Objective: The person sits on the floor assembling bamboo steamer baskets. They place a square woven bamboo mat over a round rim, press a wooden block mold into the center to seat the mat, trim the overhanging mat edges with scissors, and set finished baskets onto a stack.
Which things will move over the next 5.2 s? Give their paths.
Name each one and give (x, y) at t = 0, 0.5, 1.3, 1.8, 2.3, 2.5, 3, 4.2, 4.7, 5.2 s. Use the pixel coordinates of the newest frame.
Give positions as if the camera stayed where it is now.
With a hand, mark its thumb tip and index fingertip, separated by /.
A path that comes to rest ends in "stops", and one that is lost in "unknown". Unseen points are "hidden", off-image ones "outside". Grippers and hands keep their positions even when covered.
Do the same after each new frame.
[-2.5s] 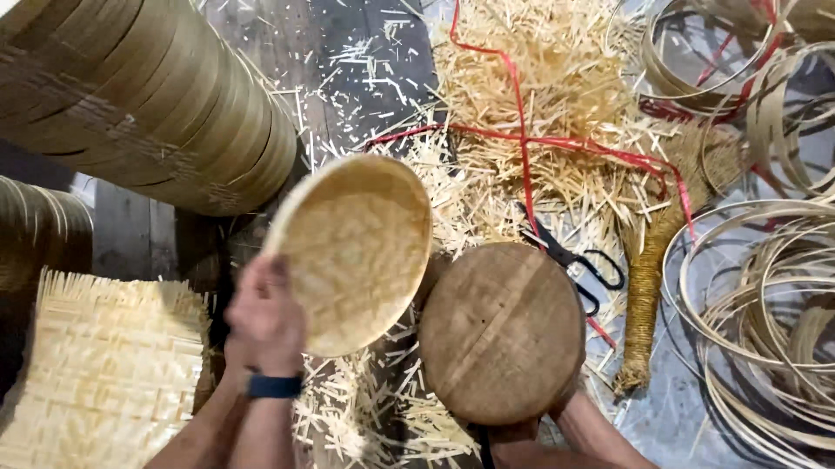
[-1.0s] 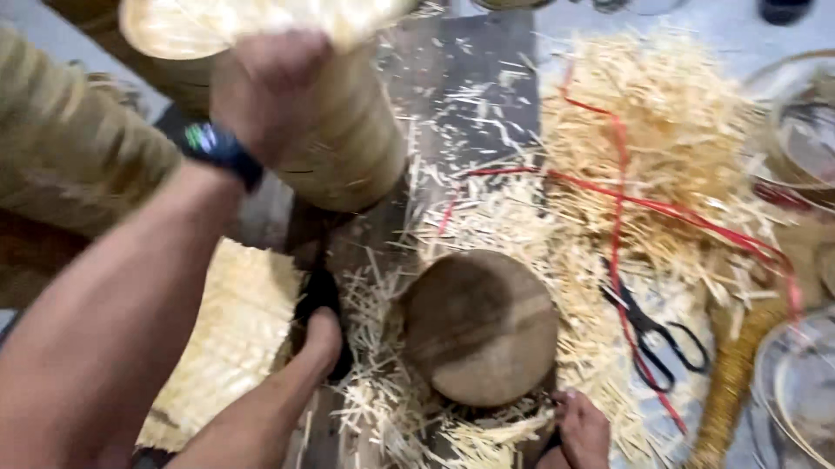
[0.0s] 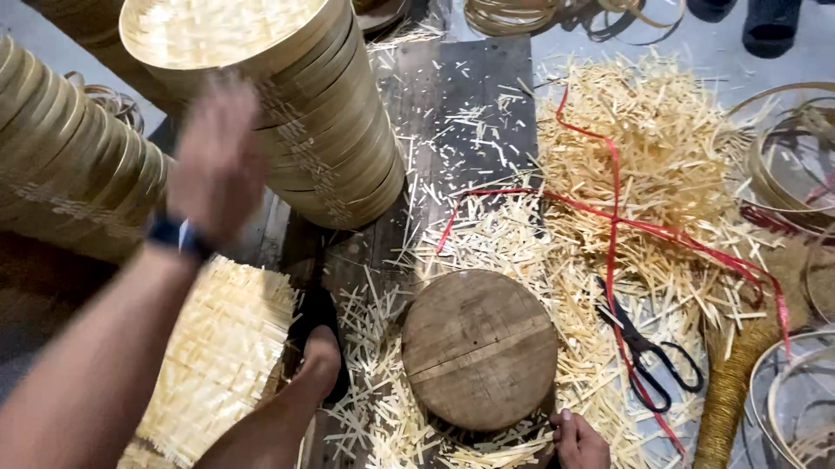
woven bamboo mat: (209, 358) (208, 319) (474, 282) (496, 342) (495, 331) (502, 321) (492, 323) (521, 350) stops
bamboo rim hoop: hidden hidden hidden hidden hidden hidden hidden outside (568, 325) (572, 329)
left hand: (262, 165)/(256, 110) (260, 379)/(233, 348) (428, 358)/(441, 330) (438, 364)/(411, 344) (423, 336)/(411, 338) (457, 352)/(451, 347) (422, 331)/(412, 324) (449, 298)/(423, 279) (421, 248)/(448, 251) (449, 261)/(453, 292)
right hand: (567, 413)/(557, 419) (566, 414)/(565, 420) (635, 368)/(598, 365) (568, 352)/(572, 350) (503, 366)/(515, 334) (489, 368)/(494, 331) (488, 369)/(494, 332) outside (752, 374)/(742, 325) (756, 285)/(717, 306)

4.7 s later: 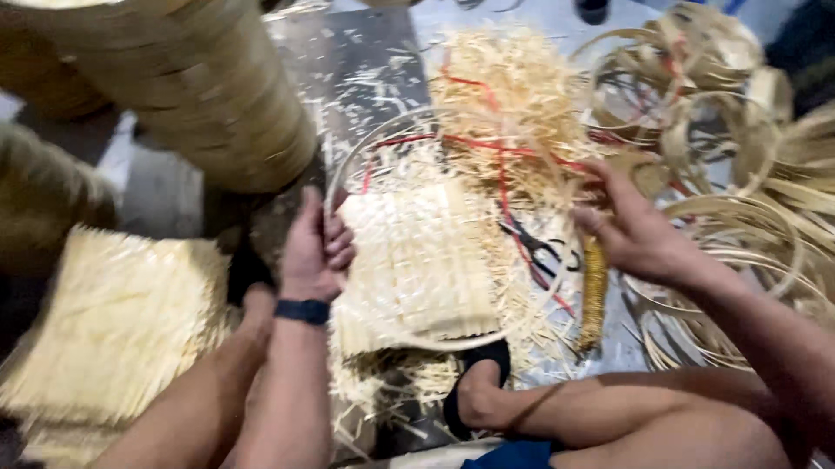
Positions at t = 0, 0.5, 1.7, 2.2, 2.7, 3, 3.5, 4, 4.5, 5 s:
woven bamboo mat: (415, 267) (415, 267) (415, 267) (415, 267) (415, 267) (415, 267) (415, 267) (415, 267) (415, 267) (408, 241)
bamboo rim hoop: (450, 228) (457, 238) (447, 246) (431, 232) (402, 273) (402, 266) (403, 268) (404, 278) (399, 276) (412, 274)
left hand: (313, 194)/(341, 195) (343, 205)/(352, 233) (340, 228)/(379, 247) (325, 238)/(340, 238) (324, 284)/(320, 271) (333, 274)/(327, 263) (332, 282)/(326, 273) (333, 285)/(327, 281) (344, 253)/(331, 243) (384, 199)/(386, 198)
right hand: (572, 219)/(562, 190) (572, 170)/(552, 193) (577, 189)/(552, 212) (534, 216)/(524, 211) (464, 265)/(467, 250) (464, 251)/(468, 247) (466, 252)/(472, 250) (467, 261)/(474, 259) (431, 284)/(443, 257) (397, 305)/(391, 285)

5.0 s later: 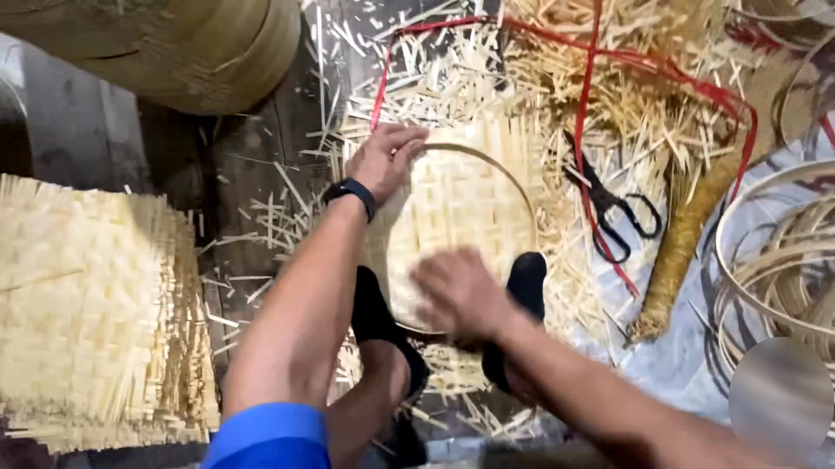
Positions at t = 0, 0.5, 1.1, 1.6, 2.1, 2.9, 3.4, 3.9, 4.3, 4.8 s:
round wooden block mold: hidden hidden hidden hidden hidden (447, 261) (435, 270) (430, 249) (434, 246) (435, 260)
woven bamboo mat: (450, 228) (446, 230) (430, 229) (427, 168) (429, 270) (445, 260) (433, 269) (428, 248) (432, 246) (433, 257)
bamboo rim hoop: (446, 240) (445, 236) (429, 232) (427, 172) (428, 272) (445, 260) (433, 269) (428, 248) (432, 246) (433, 260)
black scissors: (604, 201) (604, 201) (604, 201) (604, 201) (604, 201) (604, 201) (590, 222) (587, 263) (557, 226) (547, 221)
left hand: (418, 127)/(420, 119) (420, 134)/(406, 154) (345, 162)/(349, 189) (278, 142)/(259, 143) (322, 246)/(349, 251) (448, 236)/(388, 211) (478, 232)/(398, 222) (486, 264)/(443, 206) (485, 273)/(448, 209) (475, 297)/(462, 224)
right hand: (423, 284)/(417, 256) (478, 128)/(482, 133) (520, 153)/(511, 170) (690, 140)/(675, 152) (529, 246)/(502, 249) (569, 231)/(578, 221) (581, 256)/(611, 232) (572, 285)/(594, 277) (555, 254)/(578, 246) (550, 232)/(576, 229)

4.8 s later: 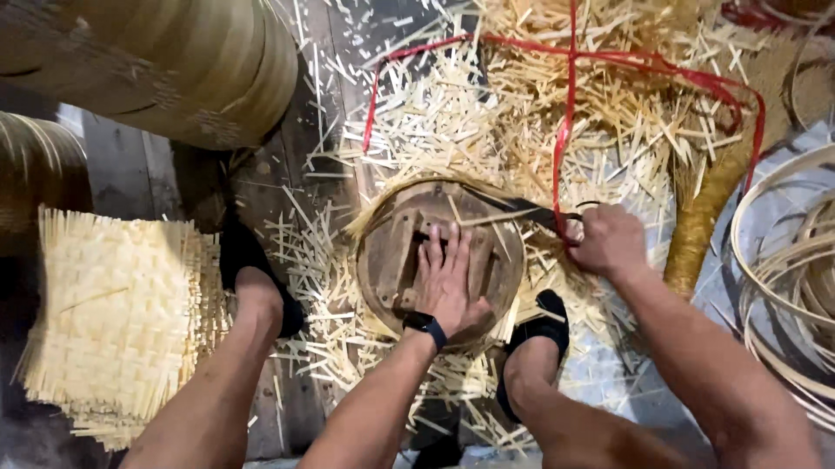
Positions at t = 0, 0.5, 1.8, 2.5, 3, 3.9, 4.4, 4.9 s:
round wooden block mold: (440, 263) (439, 273) (435, 272) (433, 286) (427, 272) (431, 274) (423, 277) (418, 275)
bamboo rim hoop: (440, 263) (439, 273) (436, 272) (433, 286) (427, 272) (431, 273) (423, 277) (419, 275)
black scissors: (541, 216) (520, 221) (518, 227) (510, 231) (522, 217) (504, 216) (505, 218) (495, 214)
left hand: (483, 298)/(463, 226) (461, 327)/(477, 254) (472, 332)/(458, 264) (454, 332)/(455, 278) (436, 318)/(453, 271) (472, 317)/(461, 243) (444, 336)/(473, 268) (481, 292)/(433, 248)
right hand: (561, 229)/(589, 224) (538, 236)/(574, 224) (545, 255)/(568, 232) (544, 243)/(561, 237) (558, 232)/(571, 235) (535, 234)/(555, 231) (551, 236)/(563, 235) (533, 223)/(550, 221)

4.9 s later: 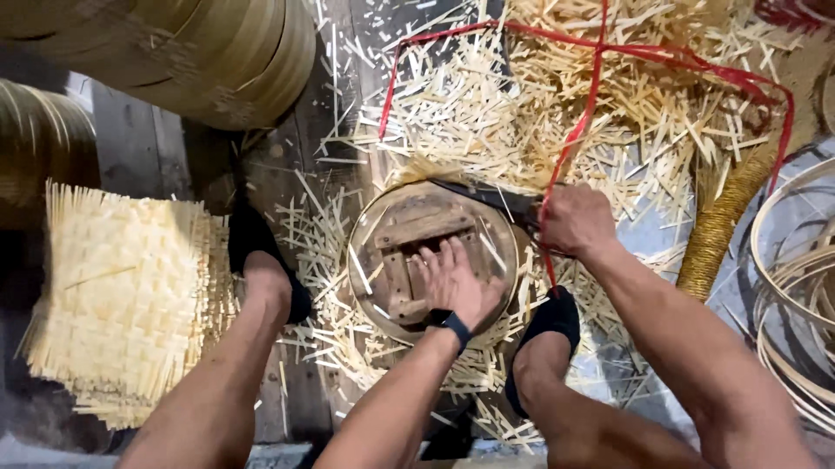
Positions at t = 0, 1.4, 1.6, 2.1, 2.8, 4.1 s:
round wooden block mold: (433, 263) (447, 271) (444, 273) (446, 272) (460, 270) (446, 269)
bamboo rim hoop: (433, 263) (449, 270) (445, 273) (445, 273) (444, 275) (449, 268)
black scissors: (515, 205) (539, 219) (539, 218) (534, 206) (622, 197) (622, 197)
left hand: (496, 283)/(449, 236) (486, 329)/(478, 264) (472, 336)/(475, 270) (444, 338)/(473, 282) (504, 207)/(489, 200) (372, 284)/(372, 283)
right hand: (552, 215)/(569, 214) (557, 235)/(585, 228) (575, 235)/(587, 233) (562, 218)/(575, 214) (523, 275)/(527, 279) (529, 287)/(528, 284)

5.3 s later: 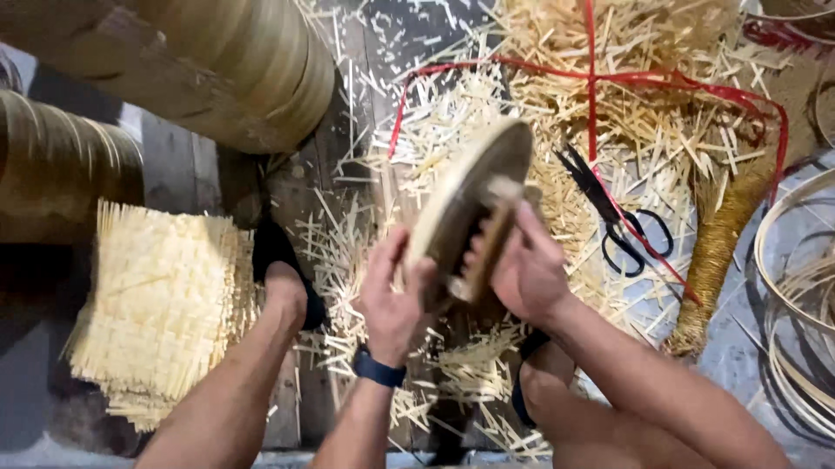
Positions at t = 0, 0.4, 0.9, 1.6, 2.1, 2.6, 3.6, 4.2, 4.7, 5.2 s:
round wooden block mold: (483, 221) (561, 288) (454, 252) stops
woven bamboo mat: (457, 202) (357, 194) (449, 250) (492, 202) outside hidden hidden hidden hidden hidden
bamboo rim hoop: (466, 212) (357, 194) (449, 250) (492, 202) outside hidden hidden hidden hidden hidden
woven bamboo mat: (159, 297) (159, 297) (159, 297) (159, 297) (159, 297) (159, 297) (144, 284) (73, 271) (121, 322) (48, 368)
left hand: (428, 259)/(404, 230) (263, 195)/(281, 200) (365, 187)/(369, 209) (422, 276)/(427, 263) outside outside (206, 306)/(200, 309) outside outside outside
right hand: (522, 207)/(483, 204) (623, 269)/(570, 251) (586, 289)/(553, 291) (555, 296)/(552, 309) (547, 293)/(541, 296) (547, 294)/(545, 296) (550, 287)/(551, 291) stops

